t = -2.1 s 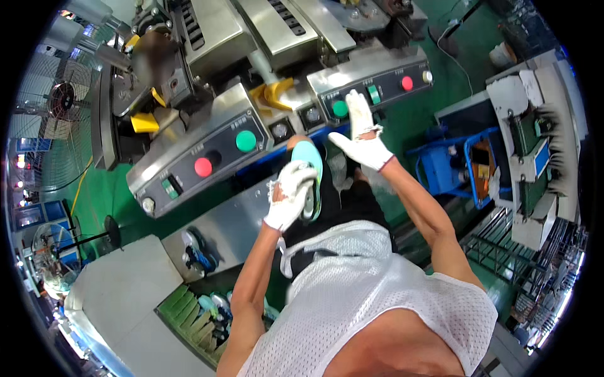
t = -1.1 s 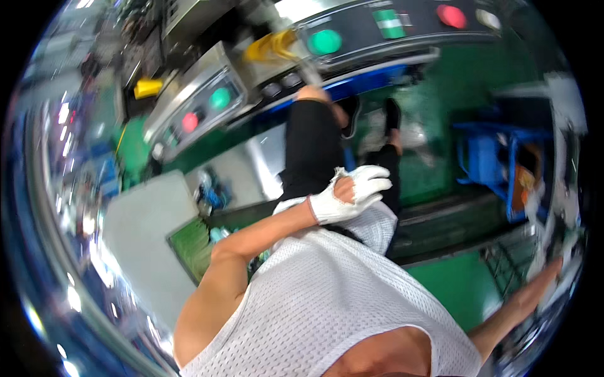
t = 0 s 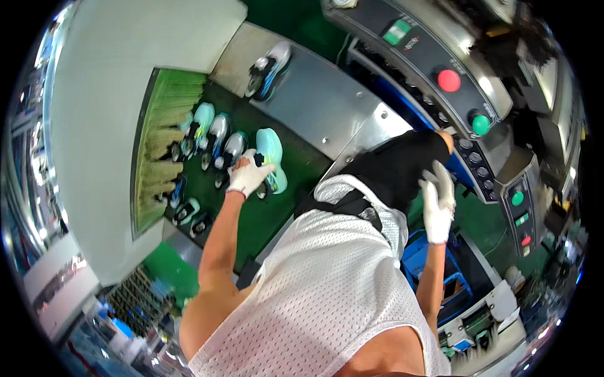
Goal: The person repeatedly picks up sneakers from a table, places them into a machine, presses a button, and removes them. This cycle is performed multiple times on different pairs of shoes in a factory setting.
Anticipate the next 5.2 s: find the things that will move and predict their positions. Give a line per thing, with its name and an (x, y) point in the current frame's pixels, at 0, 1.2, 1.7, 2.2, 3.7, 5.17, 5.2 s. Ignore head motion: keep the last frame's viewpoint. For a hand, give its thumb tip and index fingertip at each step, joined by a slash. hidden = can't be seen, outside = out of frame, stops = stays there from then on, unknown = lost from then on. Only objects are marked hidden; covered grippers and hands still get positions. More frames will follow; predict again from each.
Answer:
mint green sneaker: (270, 162) (493, 195) (483, 159) outside (525, 15) hidden hidden
mint green sneaker: hidden outside outside (298, 90) (418, 154) hidden hidden
left hand: (272, 168)/(253, 152) outside outside (298, 111)/(293, 85) (402, 161)/(408, 138) (245, 118)/(238, 110) (238, 124)/(229, 118)
right hand: (427, 183)/(437, 165) (483, 231)/(482, 187) (469, 190)/(471, 177) outside (392, 200)/(432, 172) (464, 253)/(462, 253) (462, 247)/(462, 248)

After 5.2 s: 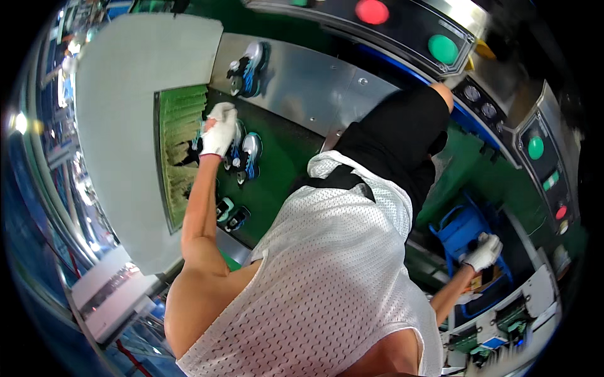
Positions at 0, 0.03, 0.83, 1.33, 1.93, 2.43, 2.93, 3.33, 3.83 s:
white and blue sneaker: (249, 156) (249, 156) (307, 122) (469, 197) (491, 222) (496, 214) (561, 202) hidden hidden
white and blue sneaker: hidden hidden hidden hidden hidden hidden (578, 174) (424, 122) (418, 117)
left hand: (234, 110)/(229, 105) (232, 117)/(225, 113) (303, 126)/(309, 93) (420, 116)/(447, 85) unknown
right hand: (495, 234)/(493, 234) (491, 227)/(493, 227) (353, 116)/(351, 97) (478, 238)/(475, 175) (483, 248)/(481, 215) (486, 236)/(482, 212) (547, 213)/(549, 208) unknown

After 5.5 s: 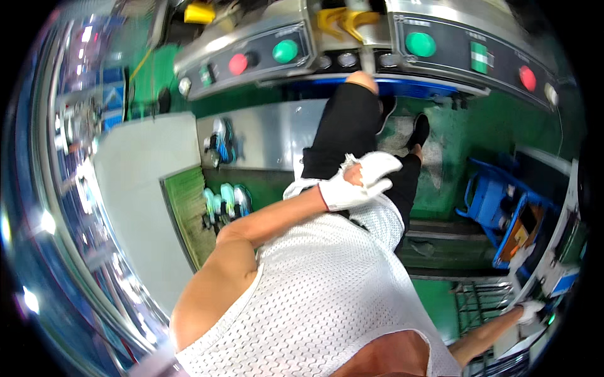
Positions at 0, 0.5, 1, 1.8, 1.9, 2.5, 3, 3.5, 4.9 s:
mint green sneaker: hidden hidden hidden outside outside outside (236, 124) (256, 133) (441, 146)
white and blue sneaker: (242, 201) (242, 201) (253, 154) (322, 98) (326, 97) (330, 86) (200, 2) outside hidden
left hand: (387, 182)/(396, 165) (237, 187)/(229, 186) (258, 176)/(251, 152) outside outside outside (241, 131)/(228, 120) (267, 145)/(254, 133) (412, 168)/(419, 140)
right hand: (536, 314)/(524, 319) (453, 166)/(467, 158) (311, 129)/(309, 123) (357, 135)/(340, 85) (359, 136)/(341, 87) (348, 126)/(346, 88) outside outside (372, 178)/(422, 162)

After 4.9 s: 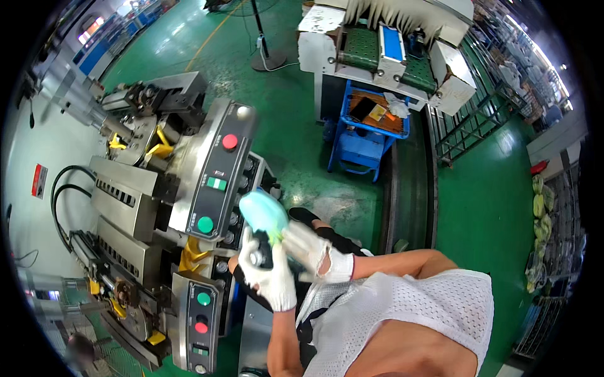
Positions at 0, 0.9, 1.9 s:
left hand: (279, 247)/(258, 241) (307, 250)/(292, 242) (411, 371)/(423, 372)
right hand: (298, 274)/(281, 238) (380, 48)/(384, 48) (258, 279)/(240, 286)

